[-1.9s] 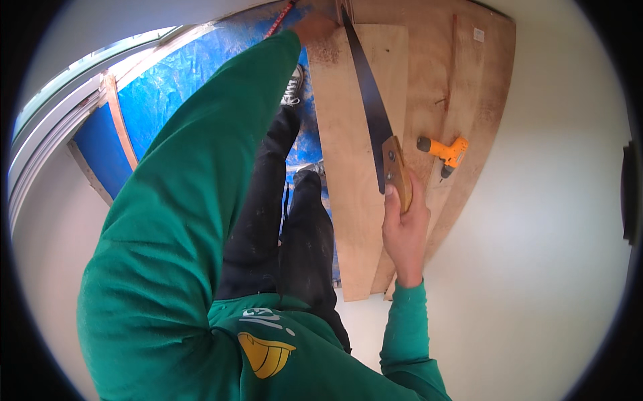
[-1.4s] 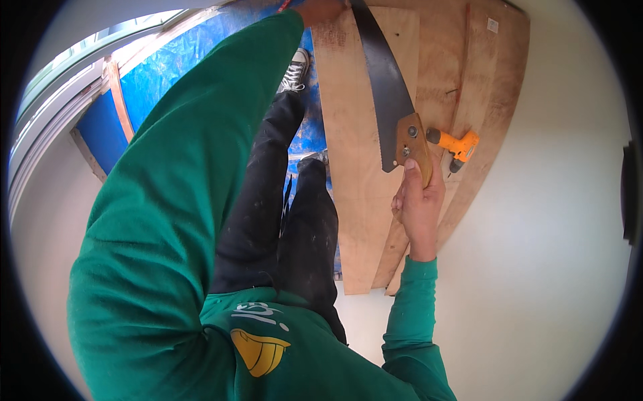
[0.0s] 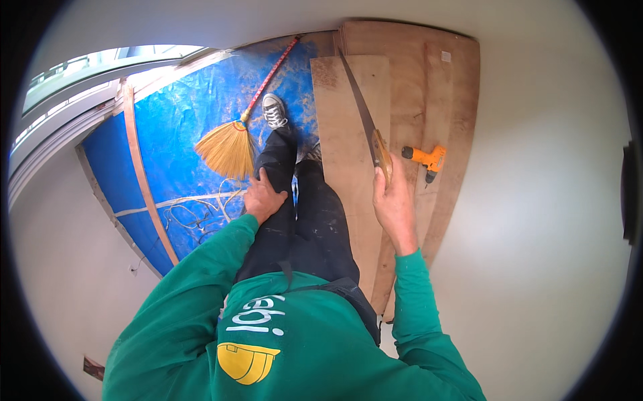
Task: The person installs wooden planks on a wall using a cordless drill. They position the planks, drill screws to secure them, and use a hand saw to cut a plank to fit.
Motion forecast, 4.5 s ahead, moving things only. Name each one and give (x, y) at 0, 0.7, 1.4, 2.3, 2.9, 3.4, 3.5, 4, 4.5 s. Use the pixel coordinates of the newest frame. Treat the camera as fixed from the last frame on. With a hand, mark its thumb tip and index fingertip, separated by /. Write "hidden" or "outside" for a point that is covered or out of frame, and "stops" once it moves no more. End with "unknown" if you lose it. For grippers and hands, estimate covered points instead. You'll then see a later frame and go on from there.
hand saw with wooden handle: (370, 128) (357, 101) (354, 101) (361, 118) (355, 99) (359, 120) (355, 96) (364, 115) (361, 115)
left hand: (284, 193)/(257, 167) (272, 185)/(253, 154) (357, 127)/(374, 138) (366, 136)/(374, 139) (362, 125)/(376, 129) (367, 136)/(373, 136) (364, 133)/(377, 142) (367, 135)/(379, 141) (363, 136)/(373, 144)
right hand: (376, 158)/(387, 140) (347, 153)/(362, 138) (358, 142)/(359, 137) (367, 137)/(366, 135) (365, 129)/(366, 123) (368, 145)/(366, 139) (361, 130)/(362, 121) (370, 142)/(371, 135) (368, 144)/(370, 136)

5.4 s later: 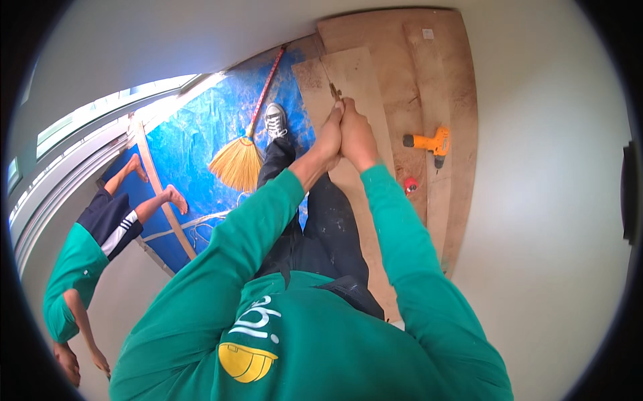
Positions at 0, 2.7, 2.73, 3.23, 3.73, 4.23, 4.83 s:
hand saw with wooden handle: (332, 86) (333, 105) (329, 99) (329, 95) (338, 114) (345, 134) (331, 97)
left hand: (343, 114)/(360, 117) (349, 130)/(364, 132) (347, 127)/(363, 130) (344, 123)/(357, 124) (352, 137)/(362, 137) (355, 150)/(360, 146) (348, 126)/(360, 128)
right hand: (344, 117)/(347, 112) (348, 144)/(351, 136) (347, 138)/(349, 131) (343, 129)/(346, 122) (350, 142)/(354, 133) (353, 152)/(355, 144) (347, 130)/(350, 123)

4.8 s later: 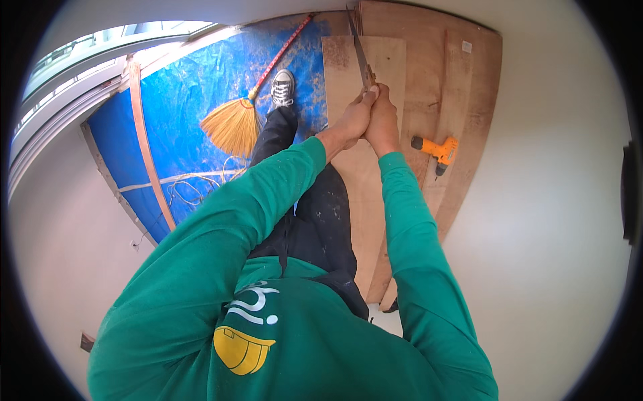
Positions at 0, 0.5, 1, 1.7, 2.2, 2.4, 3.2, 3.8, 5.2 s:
hand saw with wooden handle: (364, 66) (362, 70) (370, 97) (363, 67) (368, 84) (370, 92) (371, 95) (365, 72) (373, 110)
left hand: (377, 101)/(384, 108) (374, 102)/(383, 111) (380, 123)/(382, 126) (375, 101)/(382, 108) (379, 111)/(386, 118) (380, 123)/(379, 124) (384, 119)/(382, 120) (379, 102)/(384, 111) (385, 127)/(383, 130)
right hand: (375, 105)/(377, 99) (371, 107)/(374, 102) (375, 125)/(381, 115) (371, 110)/(378, 101) (378, 115)/(380, 110) (379, 123)/(382, 117) (377, 123)/(381, 119) (374, 108)/(377, 102) (380, 129)/(383, 121)

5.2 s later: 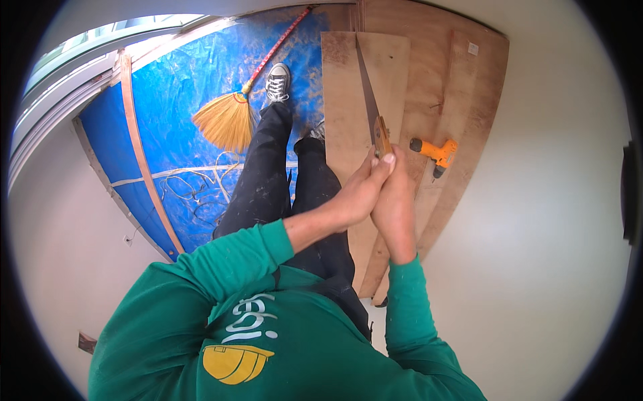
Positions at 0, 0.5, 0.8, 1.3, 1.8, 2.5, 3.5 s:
hand saw with wooden handle: (374, 114) (369, 85) (374, 115) (376, 103) (367, 76) (373, 117) (365, 70)
left hand: (387, 135)/(383, 135) (382, 120)/(383, 121) (387, 138)/(383, 136) (384, 131)/(385, 131) (374, 122)/(379, 123) (385, 137)/(381, 130) (375, 97)/(381, 103)
right hand: (381, 136)/(384, 127) (373, 121)/(379, 113) (381, 135)/(382, 128) (378, 131)/(383, 121) (375, 115)/(378, 107) (379, 137)/(384, 126) (371, 109)/(378, 98)

